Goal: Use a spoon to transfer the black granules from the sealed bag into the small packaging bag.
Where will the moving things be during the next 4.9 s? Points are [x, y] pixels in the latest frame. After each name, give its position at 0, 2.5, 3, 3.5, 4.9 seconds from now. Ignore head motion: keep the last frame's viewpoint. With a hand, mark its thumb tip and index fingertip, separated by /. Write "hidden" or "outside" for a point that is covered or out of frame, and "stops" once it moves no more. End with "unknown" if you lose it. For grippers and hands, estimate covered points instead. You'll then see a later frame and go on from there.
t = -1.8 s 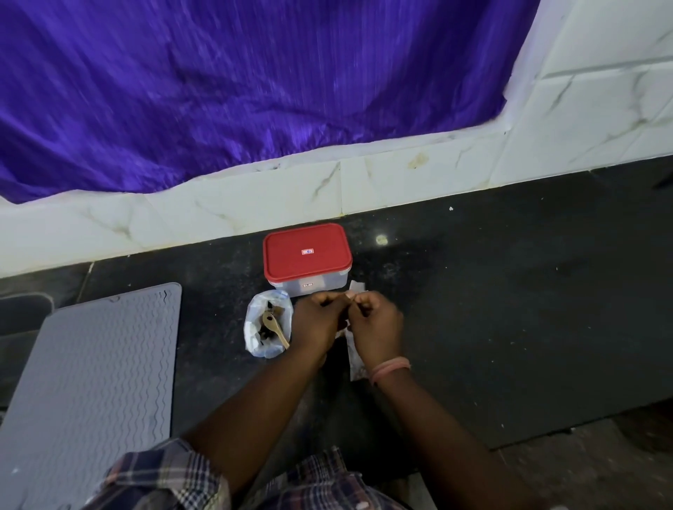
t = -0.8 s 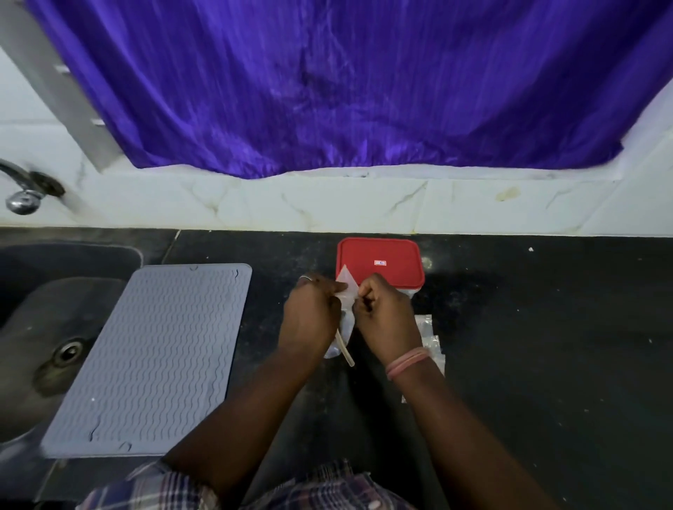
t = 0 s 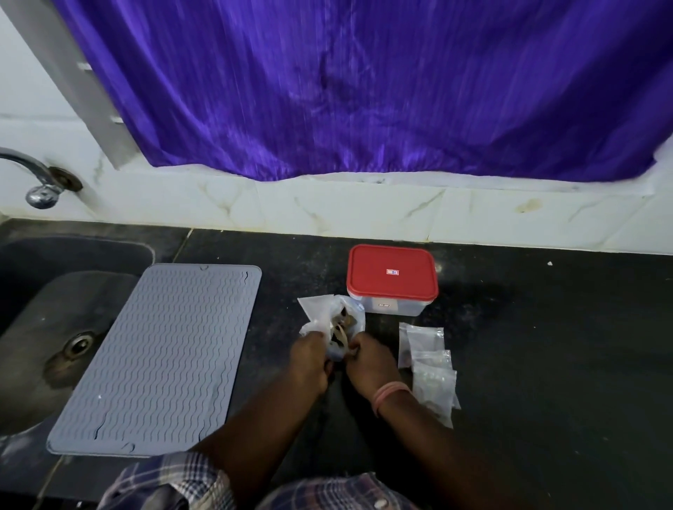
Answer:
small clear packaging bag: [316, 312] hidden hidden [291, 300] [320, 291]
wooden spoon: [343, 338] [344, 332] [350, 331] [356, 323] [328, 296]
right hand: [345, 353]/[345, 351] [355, 337]/[353, 351] [366, 341]/[357, 338] [374, 332]/[365, 330] [335, 319]/[332, 300]

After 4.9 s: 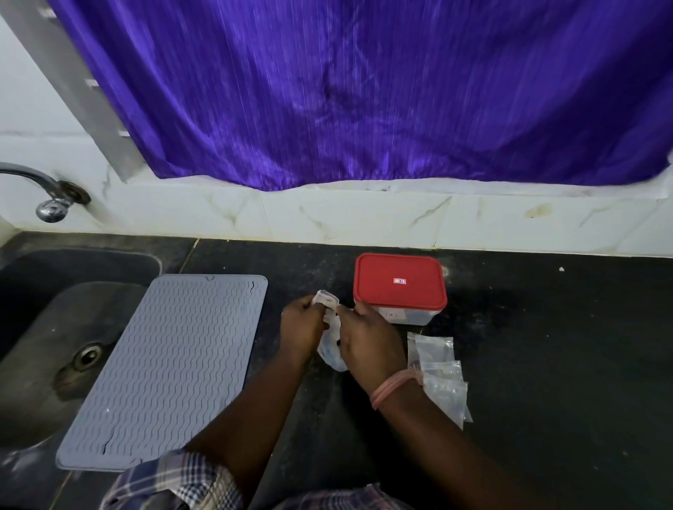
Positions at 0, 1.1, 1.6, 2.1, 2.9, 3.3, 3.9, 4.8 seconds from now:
small clear packaging bag: [326, 303] [321, 314] [317, 315] [312, 316] [305, 318] [309, 311] [302, 314] [320, 308]
wooden spoon: [334, 308] [356, 338] [356, 340] [355, 342] [357, 350] [357, 354] [361, 343] hidden
blue-zip plastic bag of black granules: [331, 346] [349, 346] [349, 341] [344, 343] [340, 346] [343, 345] [340, 340] [329, 371]
left hand: [321, 311]/[334, 308] [310, 315]/[313, 316] [310, 323]/[309, 327] [304, 326]/[301, 330] [294, 327]/[297, 334] [297, 315]/[299, 323] [296, 325]/[295, 329] [313, 316]/[316, 305]
right hand: [342, 331]/[339, 312] [366, 380]/[366, 366] [364, 348]/[363, 351] [365, 351]/[365, 356] [372, 356]/[362, 355] [372, 363]/[362, 361] [379, 351]/[369, 349] [350, 319]/[345, 323]

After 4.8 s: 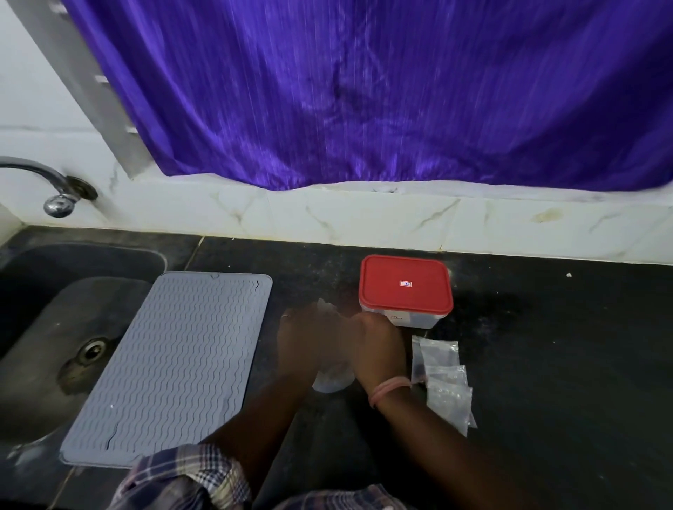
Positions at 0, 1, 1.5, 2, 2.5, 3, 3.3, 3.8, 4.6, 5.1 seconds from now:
wooden spoon: hidden [357, 352] [349, 351] [348, 365] [358, 357] [348, 350] [356, 349] [355, 344] [366, 352] [369, 342]
blue-zip plastic bag of black granules: [333, 373] [345, 366] [345, 357] [342, 363] [345, 362] [343, 364] [348, 359] [347, 358] [351, 358] [353, 350]
left hand: [318, 317]/[321, 306] [316, 321]/[316, 317] [312, 330]/[315, 329] [314, 331]/[312, 328] [313, 321]/[318, 322] [309, 325]/[315, 327] [311, 324]/[317, 325] [312, 327]/[316, 327] [318, 320]/[327, 324] [311, 319]/[312, 322]
right hand: [356, 321]/[350, 325] [368, 374]/[365, 364] [359, 370]/[357, 372] [355, 397]/[353, 383] [365, 368]/[371, 377] [354, 367]/[349, 359] [369, 374]/[365, 363] [368, 368]/[360, 357] [375, 361]/[367, 356] [379, 351]/[373, 344]

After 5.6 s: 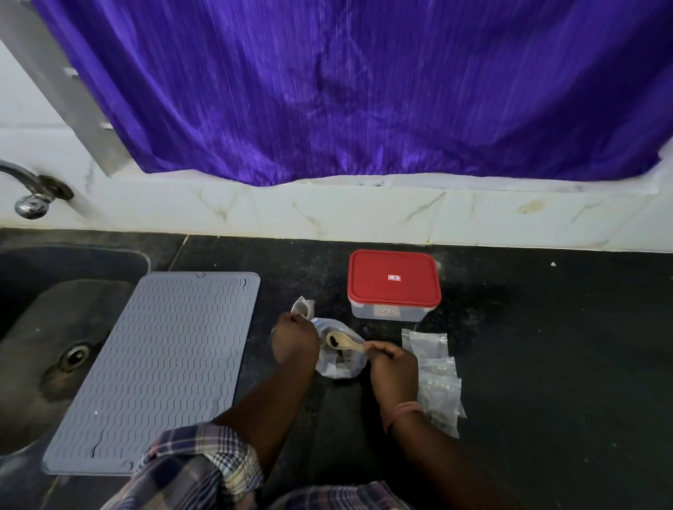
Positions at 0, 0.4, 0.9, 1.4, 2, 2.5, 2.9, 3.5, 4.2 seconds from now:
small clear packaging bag: [303, 308] [312, 308] [311, 312] [302, 306] [333, 314] [372, 335] [407, 318] [414, 336] [400, 327]
wooden spoon: [348, 343] [328, 313] [319, 315] [345, 348] [344, 348] [379, 352] stops
left hand: [295, 314]/[298, 320] [303, 311]/[306, 310] [299, 316]/[303, 308] [289, 306]/[289, 295] [315, 311]/[324, 303] [372, 304]/[371, 315] [387, 319]/[388, 312] [402, 335]/[402, 323] [395, 304]/[399, 305]
right hand: [367, 345]/[361, 343] [347, 313]/[341, 310] [340, 333]/[330, 316] [364, 351]/[361, 350] [355, 352]/[358, 339] [385, 312]/[380, 313] [436, 294]/[428, 298] [422, 296]/[418, 301] [412, 308]/[416, 293]

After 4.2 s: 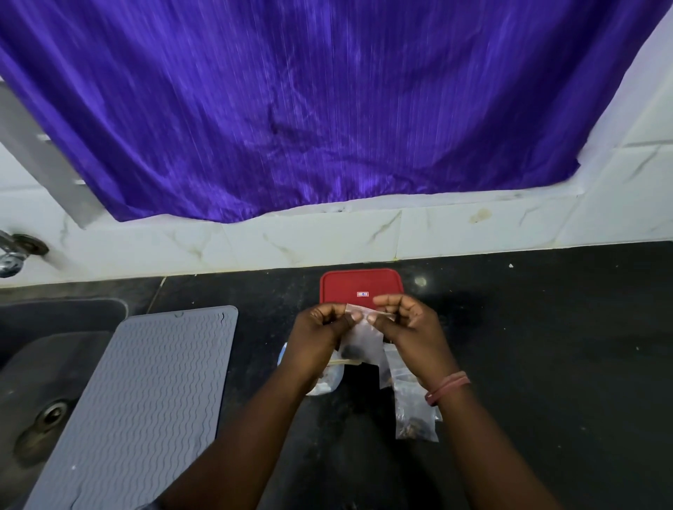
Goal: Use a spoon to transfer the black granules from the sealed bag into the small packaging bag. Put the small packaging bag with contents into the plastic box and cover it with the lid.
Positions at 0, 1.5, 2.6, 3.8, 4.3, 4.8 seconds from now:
small clear packaging bag: [363, 336] [370, 343] hidden [387, 404] stops
wooden spoon: [342, 362] [342, 362] [339, 363] [419, 340] [413, 341] [413, 341]
blue-zip plastic bag of black granules: [327, 375] [327, 375] [308, 354] [352, 368] [332, 369] [324, 368]
left hand: [356, 316]/[360, 316] [360, 328]/[362, 325] [321, 361]/[332, 364] [345, 376]/[339, 369] [306, 354]/[320, 347] [300, 361]/[301, 349]
right hand: [371, 317]/[374, 303] [387, 328]/[386, 330] [349, 354]/[355, 356] [443, 352]/[441, 352] [350, 334]/[341, 338] [335, 344]/[338, 345]

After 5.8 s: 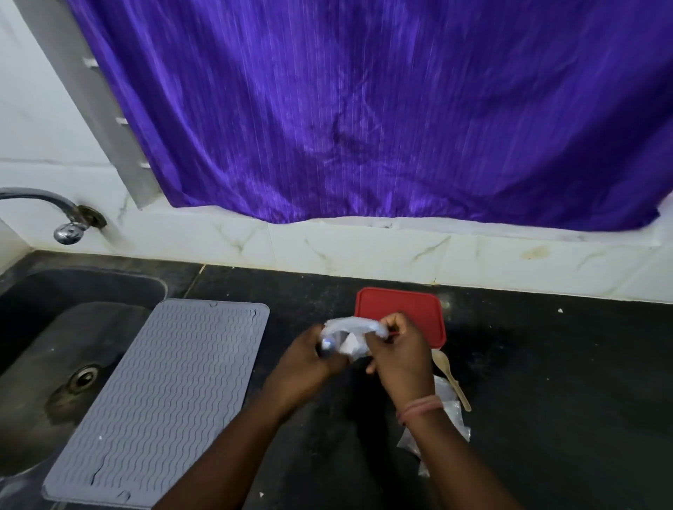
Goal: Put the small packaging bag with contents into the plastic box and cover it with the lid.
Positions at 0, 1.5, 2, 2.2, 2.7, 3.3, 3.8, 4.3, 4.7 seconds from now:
blue-zip plastic bag of black granules: [352, 336] [347, 326] [339, 319] [338, 330] [332, 357] [347, 338] [326, 338] [359, 325] [327, 321]
left hand: [348, 356]/[349, 337] [316, 322]/[313, 327] [316, 316]/[328, 322] [319, 311]/[320, 333] [311, 323]/[317, 316] [330, 336]/[329, 330] [299, 302]/[293, 308] [326, 339]/[319, 334] [283, 318]/[283, 314]
right hand: [373, 336]/[378, 337] [375, 343]/[387, 347] [348, 338]/[350, 328] [354, 338]/[357, 321] [342, 366]/[345, 349] [374, 327]/[368, 313] [353, 345]/[355, 338] [402, 312]/[401, 309] [360, 323]/[374, 330]

